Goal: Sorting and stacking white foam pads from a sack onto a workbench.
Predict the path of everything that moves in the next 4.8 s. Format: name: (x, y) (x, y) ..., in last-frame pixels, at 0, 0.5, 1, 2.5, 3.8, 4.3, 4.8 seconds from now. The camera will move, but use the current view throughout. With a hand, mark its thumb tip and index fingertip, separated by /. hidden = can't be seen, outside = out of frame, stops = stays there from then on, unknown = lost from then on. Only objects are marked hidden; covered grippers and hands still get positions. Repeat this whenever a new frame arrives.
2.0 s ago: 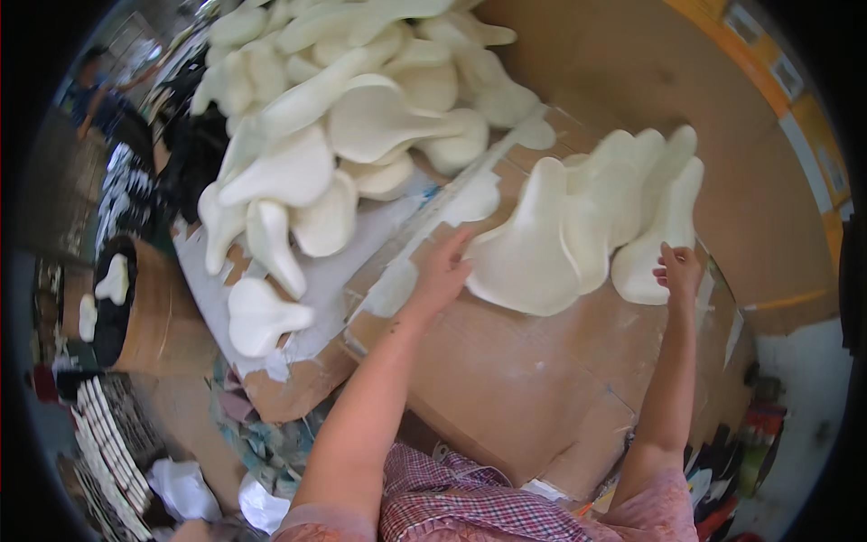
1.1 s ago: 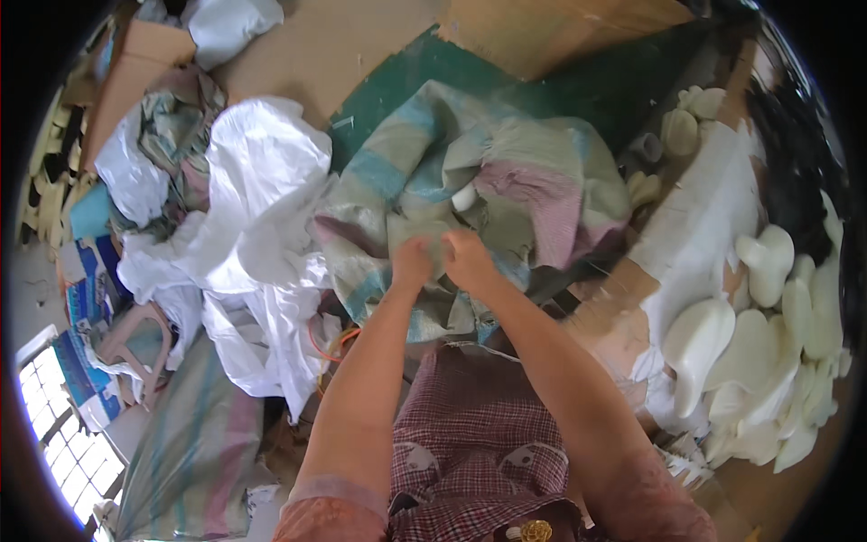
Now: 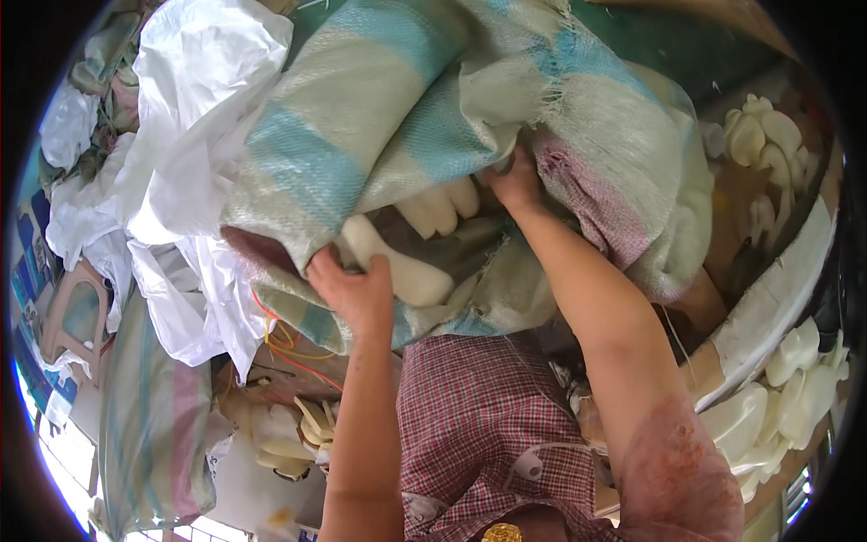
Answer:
striped woven sack: (467, 156) (466, 164) (465, 179) (454, 153) (471, 252) outside outside
long stack of white foam pads: (433, 210) (429, 202) (463, 200) (474, 88) (545, 192) outside hidden
left hand: (370, 256)/(327, 240) (419, 207)/(348, 202) (418, 288)/(397, 255) (418, 159)/(414, 111) (415, 327)/(386, 262) outside unknown
right hand: (482, 166)/(505, 140) (523, 163)/(538, 147) (545, 150)/(544, 156) (554, 91)/(560, 92) (692, 210)/(697, 168) (704, 517)/(790, 429) unknown

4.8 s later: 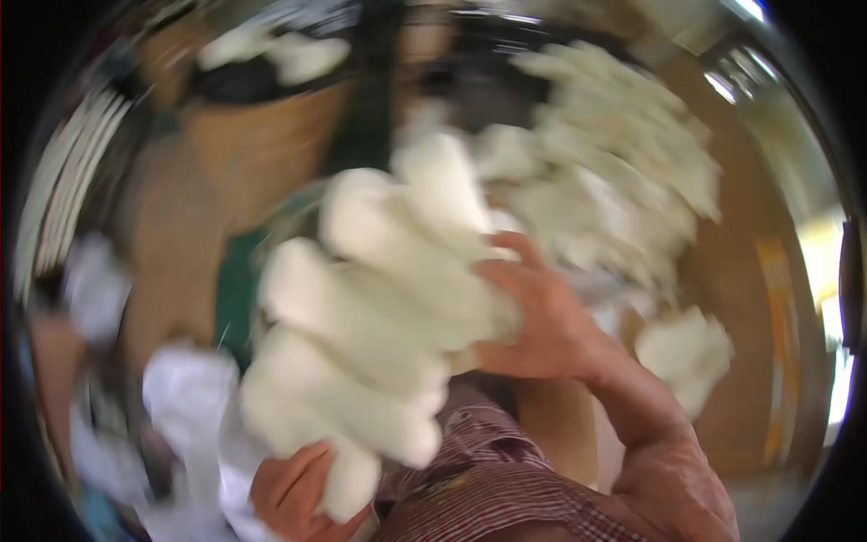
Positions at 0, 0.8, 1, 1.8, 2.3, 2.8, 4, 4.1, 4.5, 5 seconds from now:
long stack of white foam pads: (373, 318) (700, 484) (690, 473) (678, 470) (675, 458) hidden hidden hidden hidden hidden
small nested bunch of foam pads: hidden hidden hidden (651, 485) (648, 484) (647, 393) (653, 376) stops
white foam saddle pad: hidden hidden hidden (707, 465) (707, 465) (707, 465) (655, 465) (656, 448) (652, 443) (634, 455)
left hand: (370, 477)/(339, 435) (705, 473)/(709, 460) (701, 467)/(702, 452) (673, 493)/(679, 458) (662, 489)/(677, 464) (676, 403)/(688, 377) (668, 463)/(664, 446) (682, 439)/(671, 431) (687, 431)/(679, 421) (460, 412)/(449, 405)
right hand: (497, 342)/(493, 270) (737, 462)/(739, 455) (731, 441)/(738, 434) (684, 478)/(690, 480) (699, 464)/(704, 459) (699, 458)/(705, 453) (716, 416)/(734, 419) (702, 441)/(724, 434) (668, 459)/(676, 451) (672, 456)/(682, 450)

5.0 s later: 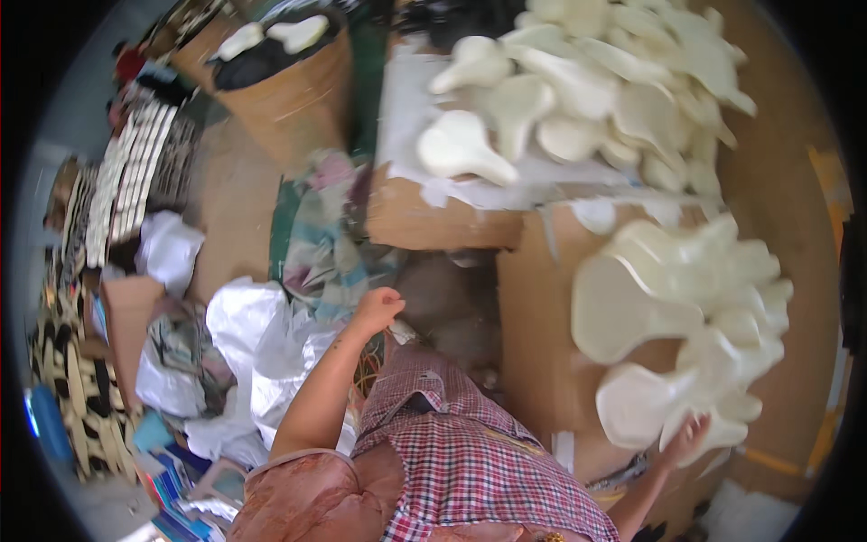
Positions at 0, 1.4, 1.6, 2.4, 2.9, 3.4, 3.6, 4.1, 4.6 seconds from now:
striped woven sack: (325, 237) (322, 250) (329, 254) (370, 243) (376, 252) (374, 253) (382, 250) (397, 252) (372, 242)
nested stack of wide foam pads: hidden hidden hidden (393, 241) (395, 249) (417, 255) (424, 244) (399, 250) (388, 233)
left hand: (401, 304)/(397, 300) (278, 291)/(280, 291) (341, 271)/(345, 272) (399, 230)/(390, 234) (407, 239)/(407, 238) (410, 251)/(417, 260) (410, 243)/(423, 250) (386, 254)/(399, 253) (384, 223)/(385, 215)
right hand: (688, 413)/(704, 409) (397, 236)/(405, 236) (347, 255)/(341, 260) (385, 182)/(387, 173) (409, 230)/(422, 212) (403, 235)/(407, 234) (398, 186)/(404, 185) (403, 183)/(413, 172) (377, 191)/(394, 173)

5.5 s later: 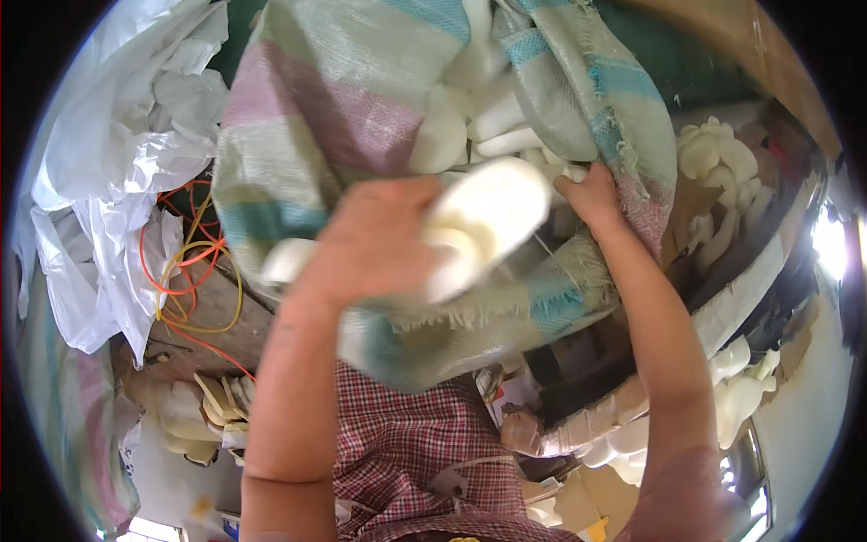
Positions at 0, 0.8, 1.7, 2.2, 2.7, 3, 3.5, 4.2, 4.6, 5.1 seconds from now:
striped woven sack: (440, 183) (477, 176) (477, 176) (477, 176) (477, 176) (420, 172) (425, 176) (432, 172) stops
nested stack of wide foam pads: (454, 230) (376, 203) (360, 191) (348, 333) (348, 287) (372, 245) (363, 274) (361, 261) (365, 259) (332, 291)
left hand: (429, 247)/(438, 206) (449, 277)/(446, 269) (430, 244)/(436, 231) (411, 345)/(466, 305) (405, 326)/(423, 289) (354, 313)/(380, 266) (373, 320)/(378, 271) (375, 316)/(386, 269) (375, 321)/(394, 262) (328, 389)/(329, 331)
right hand: (550, 179)/(576, 160) (581, 181)/(590, 149) (689, 218)/(697, 185) (605, 271)/(603, 238) (447, 290)/(432, 254) (523, 188)/(532, 169) (536, 185)/(539, 174) (495, 147)/(504, 123) (472, 123)/(480, 110) (540, 207)/(544, 186)

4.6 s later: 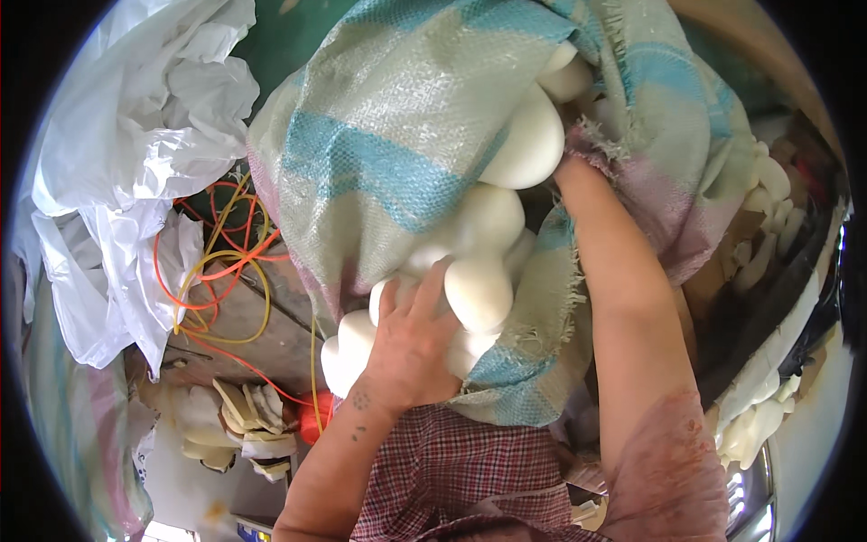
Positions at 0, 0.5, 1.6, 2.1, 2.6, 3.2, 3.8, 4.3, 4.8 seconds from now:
nested stack of wide foam pads: (433, 291) (436, 359) hidden hidden outside outside outside outside outside
left hand: (444, 361)/(470, 299) (410, 454)/(434, 409) unknown
right hand: (529, 135)/(536, 121) (614, 240)/(615, 215) outside outside outside outside outside outside/(430, 539) outside

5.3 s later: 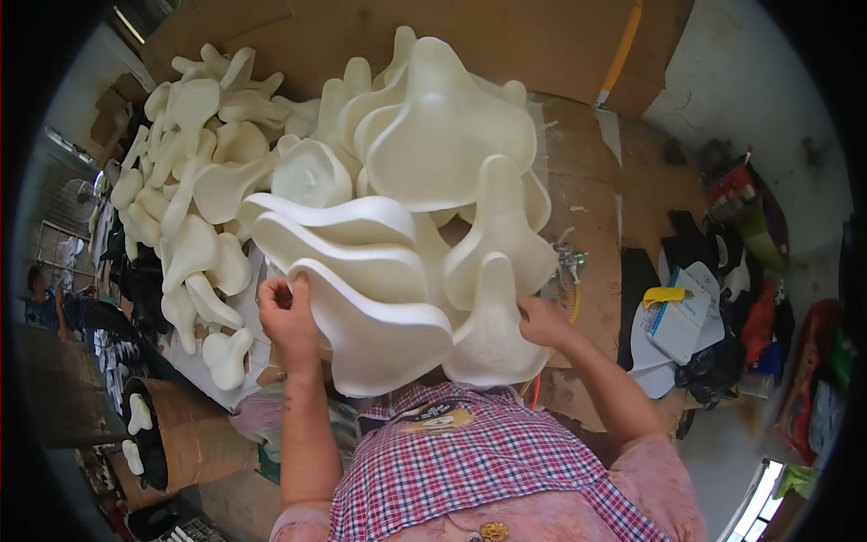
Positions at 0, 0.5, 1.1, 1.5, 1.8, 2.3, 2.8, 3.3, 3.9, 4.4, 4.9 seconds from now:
white foam saddle pad: (494, 332) (509, 336) (481, 341) (473, 347) (471, 344) (501, 231) (496, 218) outside (214, 112) hidden hidden
white foam saddle pad: (499, 237) (499, 237) (499, 237) (499, 237) (499, 237) (499, 237) (499, 237) (489, 307) (482, 252) (118, 71) (228, 141)
wide white foam saddle pad: (339, 220) (324, 232) (318, 250) (318, 250) (318, 250) (318, 250) (318, 250) (318, 250) (318, 250) (318, 250) (338, 240)
metal spray gun with hoses: (566, 275) (561, 267) (657, 323) (586, 420) (546, 403) (599, 508) (608, 527) (586, 491) outside (538, 493) (463, 517)
left hand: (295, 280)/(290, 287) (328, 329)/(296, 301) (478, 293)/(456, 235) (462, 327)/(441, 294) (436, 371)/(436, 332) (450, 235)/(442, 207) (451, 221)/(441, 210) (451, 310)/(457, 268) (440, 263)/(443, 244) (293, 252)/(286, 244) (334, 258)/(329, 240)
right hand: (526, 323)/(514, 309) (535, 302)/(547, 263) (645, 325)/(649, 312) (574, 442)/(597, 392) (536, 422)/(554, 374) (577, 527)/(616, 479) outside/(632, 498) (559, 515)/(605, 464) outside/(590, 523) (509, 522)/(562, 456) outside/(488, 489)

